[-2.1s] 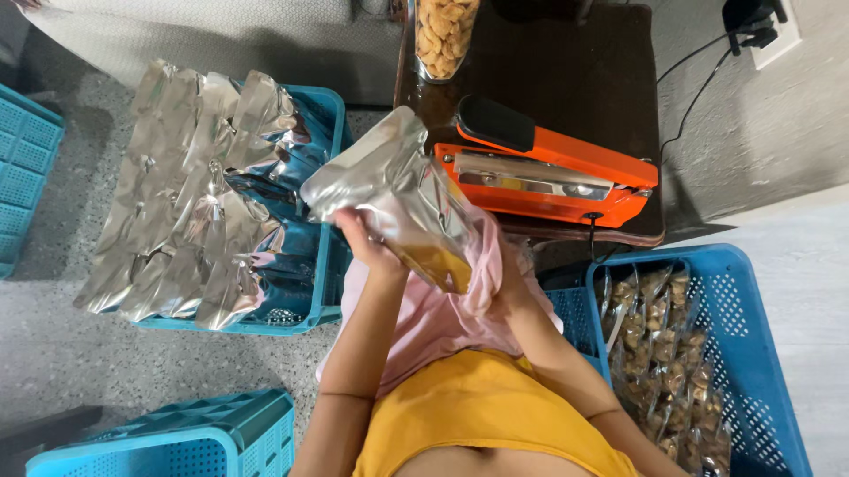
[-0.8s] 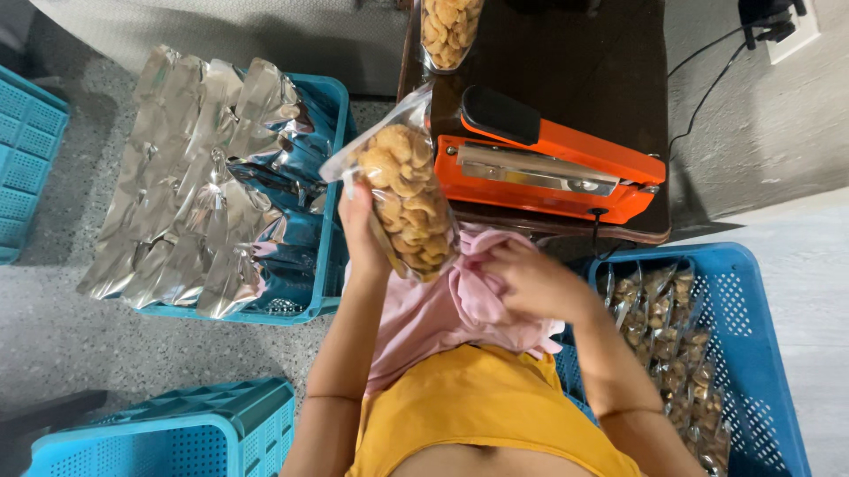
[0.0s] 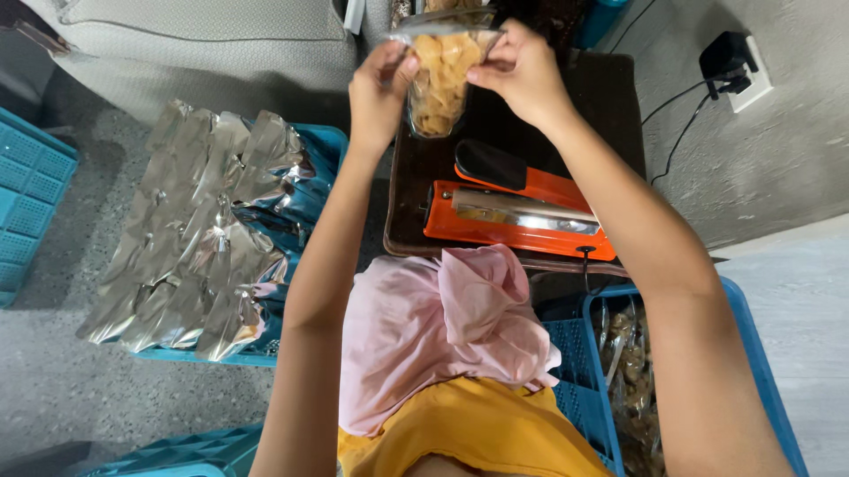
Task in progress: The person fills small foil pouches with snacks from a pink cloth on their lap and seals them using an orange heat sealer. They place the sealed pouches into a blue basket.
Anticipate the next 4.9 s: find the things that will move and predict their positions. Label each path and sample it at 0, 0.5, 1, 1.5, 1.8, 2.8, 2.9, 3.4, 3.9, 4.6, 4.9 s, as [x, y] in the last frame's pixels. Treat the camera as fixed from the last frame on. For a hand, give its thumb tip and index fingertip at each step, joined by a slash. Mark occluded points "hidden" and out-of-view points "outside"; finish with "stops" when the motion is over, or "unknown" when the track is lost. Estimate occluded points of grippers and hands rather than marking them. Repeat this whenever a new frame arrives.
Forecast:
pink cloth: [444, 325] [444, 325] [419, 330] [418, 342] [430, 331] [476, 354] [479, 349] [481, 341] [476, 348] stops
foil snack pouch: [440, 77] [445, 98] [435, 115] stops
foil snack pouch: hidden hidden hidden [269, 215] [279, 209] [444, 310] [446, 308] [445, 321] [445, 331] [441, 325] [440, 324]
left hand: [416, 63]/[408, 46] [417, 81]/[405, 63] [284, 180]/[241, 175] [262, 197]/[258, 212] [291, 220]/[289, 231] [447, 249]/[446, 244] [446, 248]/[447, 248] [457, 267]/[459, 247] [453, 266]/[459, 258] [452, 261]/[462, 255] [445, 261]/[457, 257]
right hand: [471, 76]/[481, 43] [490, 88]/[494, 50] [449, 319]/[471, 294] [476, 330]/[485, 321] [533, 297]/[507, 292] [497, 285]/[495, 259] [500, 284]/[497, 266] [469, 294]/[480, 257] [463, 286]/[463, 267] [485, 287]/[488, 269] [489, 292]/[489, 274]

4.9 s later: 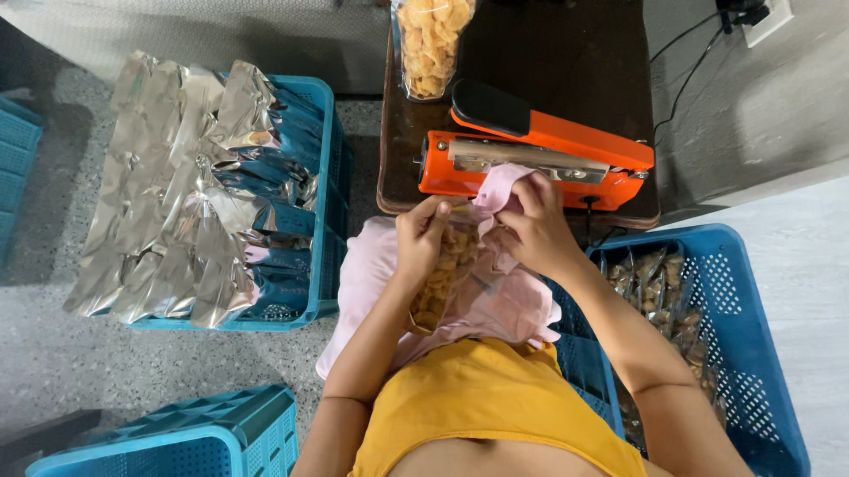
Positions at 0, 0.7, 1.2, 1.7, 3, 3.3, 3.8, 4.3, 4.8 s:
pink cloth: [480, 289] [493, 283] [480, 293] [484, 293] [434, 269] [445, 277] [450, 280] [436, 299] [439, 262]
foil snack pouch: [444, 269] [452, 263] [435, 287] [441, 292] [411, 236] [397, 207] [406, 207] [439, 180] [433, 224]
left hand: [449, 204]/[461, 200] [430, 202]/[439, 204] [436, 223]/[440, 216] [436, 222]/[434, 225] [444, 278]/[433, 239] [418, 253]/[427, 236] [424, 251]/[429, 233] [389, 201]/[371, 166] [424, 231]/[418, 198]
right hand: [494, 236]/[494, 217] [484, 213]/[486, 169] [449, 229]/[454, 216] [460, 241]/[464, 227] [442, 264]/[450, 219] [437, 281]/[463, 232] [443, 289]/[466, 235] [484, 274]/[503, 226] [434, 232]/[442, 190]

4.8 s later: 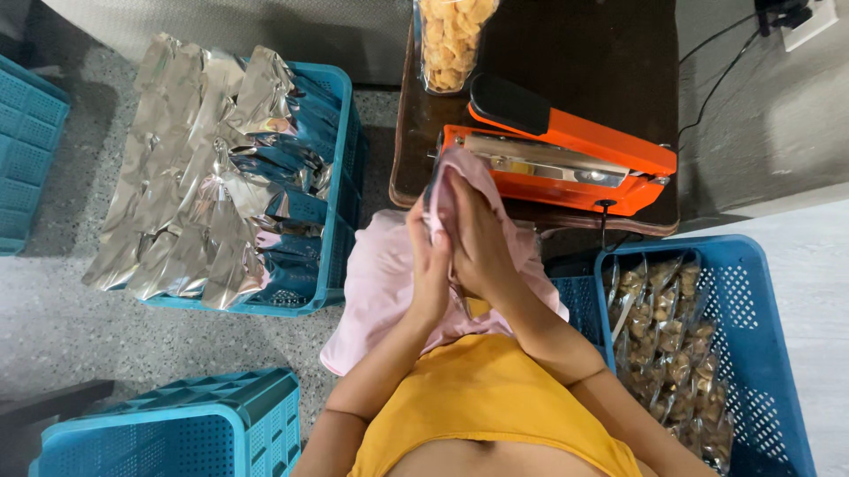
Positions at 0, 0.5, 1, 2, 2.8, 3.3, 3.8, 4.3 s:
pink cloth: [444, 258] [443, 280] [445, 265] [438, 266] [459, 282] [489, 292] [472, 268] [469, 263]
foil snack pouch: [440, 219] [403, 117] [442, 56] [447, 72] stops
foil snack pouch: hidden hidden hidden [271, 104] [404, 308] [430, 297] [421, 302] [436, 309]
left hand: [432, 226]/[426, 192] [358, 106]/[365, 100] [401, 30]/[414, 23] [271, 103]/[236, 99] [407, 246]/[397, 253] [436, 231]/[430, 230] [436, 241]/[431, 223] [442, 239]/[446, 232]
right hand: [442, 228]/[452, 185] [432, 251]/[443, 217] [509, 270]/[492, 239] [535, 271]/[498, 240] [462, 302]/[437, 274] [495, 271]/[491, 246] [462, 257]/[459, 229] [464, 274]/[461, 229]

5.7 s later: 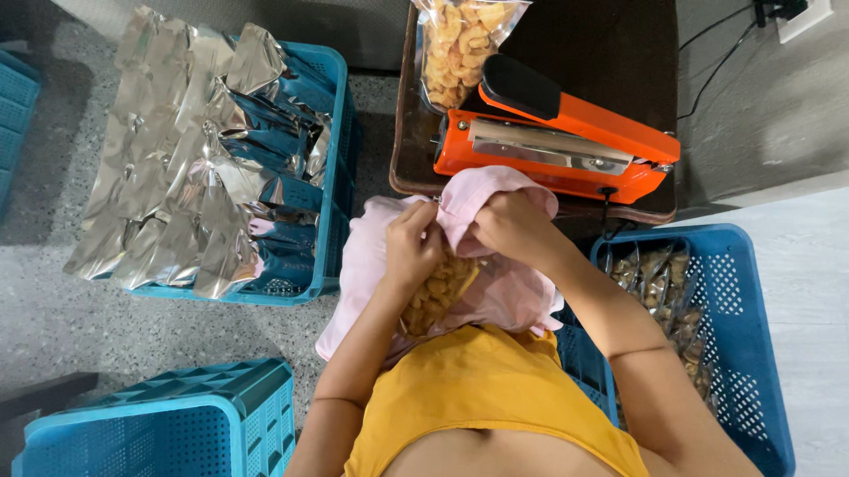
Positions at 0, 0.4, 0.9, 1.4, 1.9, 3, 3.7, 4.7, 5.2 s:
pink cloth: [480, 265] [485, 271] [487, 272] [477, 282] [445, 250] [452, 264] [475, 283] [443, 256] [443, 256]
foil snack pouch: [438, 285] [433, 265] [433, 267] [448, 240] [442, 263] [430, 219] [416, 218] outside outside
left hand: [431, 224]/[438, 212] [415, 203]/[417, 202] [415, 206]/[417, 206] [415, 193]/[391, 173] [436, 254]/[404, 223] [403, 226]/[406, 182] [361, 245]/[364, 190] unknown
right hand: [473, 226]/[468, 214] [492, 227]/[486, 212] [485, 233]/[481, 217] [500, 203]/[495, 186] [436, 257]/[434, 225] [444, 272]/[448, 235] [458, 348]/[443, 313] outside outside

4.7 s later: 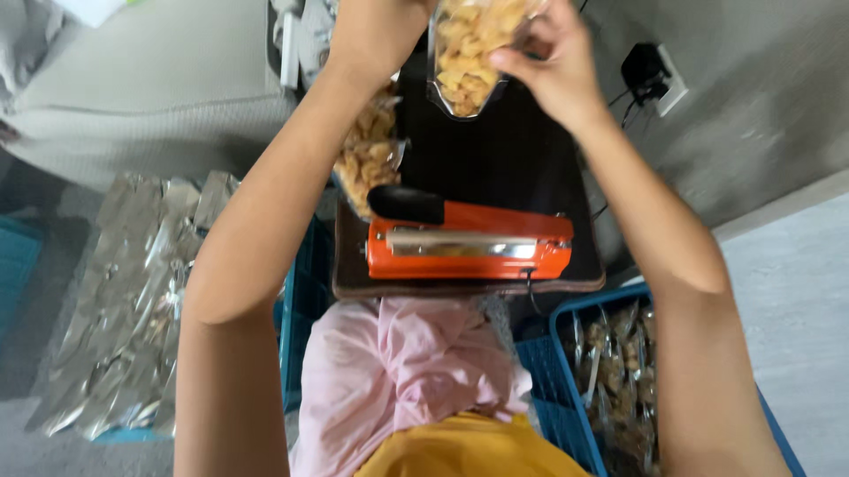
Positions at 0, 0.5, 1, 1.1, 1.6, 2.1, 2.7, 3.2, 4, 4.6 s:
pink cloth: [409, 371] [409, 371] [409, 371] [409, 371] [409, 371] [379, 352] [387, 384] [374, 384] [374, 379] [380, 374]
foil snack pouch: [475, 50] [429, 29] [437, 38] [437, 38] [437, 38] hidden hidden hidden hidden hidden
foil snack pouch: [190, 412] [190, 412] [190, 412] [190, 412] [190, 412] [190, 412] [190, 412] [190, 412] [190, 412] [179, 382]
right hand: [493, 60]/[512, 7] [432, 55]/[441, 16] [456, 71]/[477, 26] [488, 75]/[494, 43] [443, 284]/[431, 269] [429, 347]/[435, 336] [453, 345]/[443, 341] [456, 425]/[448, 423] [461, 345]/[432, 344] [397, 352]/[383, 331]

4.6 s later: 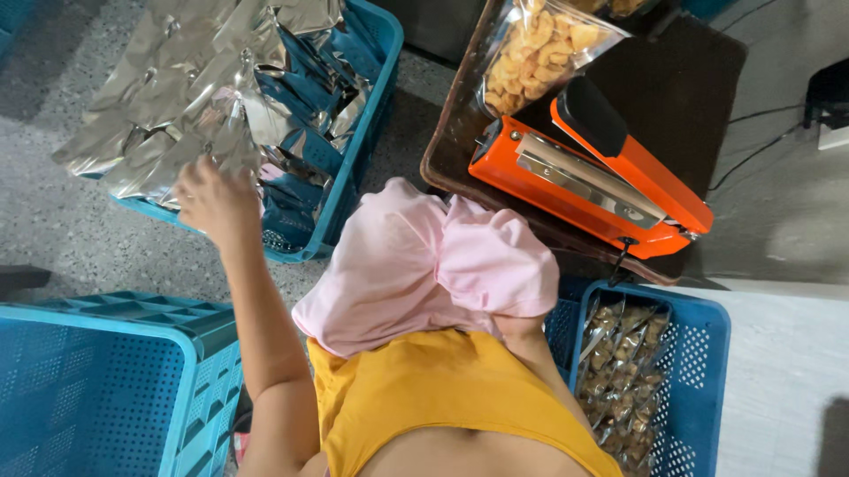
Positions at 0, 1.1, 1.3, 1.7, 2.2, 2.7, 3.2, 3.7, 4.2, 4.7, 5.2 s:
pink cloth: [431, 265] [432, 279] [437, 273] [470, 259] [447, 262] [447, 258] [446, 259] [446, 256] [449, 261] [452, 262] [452, 267]
foil snack pouch: [236, 192] [503, 279] [487, 284] [492, 284] [475, 296] [474, 298] [476, 301] [483, 293] [487, 293] [493, 300] [492, 283]
left hand: [252, 172]/[217, 162] [523, 254]/[495, 232] [504, 237]/[467, 221] [487, 234]/[483, 234] [494, 263]/[491, 232] [488, 238]/[494, 224] [489, 237]/[497, 227] [487, 238]/[502, 228] [478, 243]/[490, 233] [475, 248]/[487, 237] [465, 217]/[473, 209]
right hand: [504, 255]/[487, 228] [512, 288]/[537, 247] [513, 281]/[536, 245] [582, 285]/[555, 229] [500, 287]/[508, 254] [499, 252]/[496, 232] [505, 261]/[503, 239] [529, 259]/[530, 242] [502, 248]/[505, 226] [501, 252]/[513, 239] [529, 243]/[537, 227]

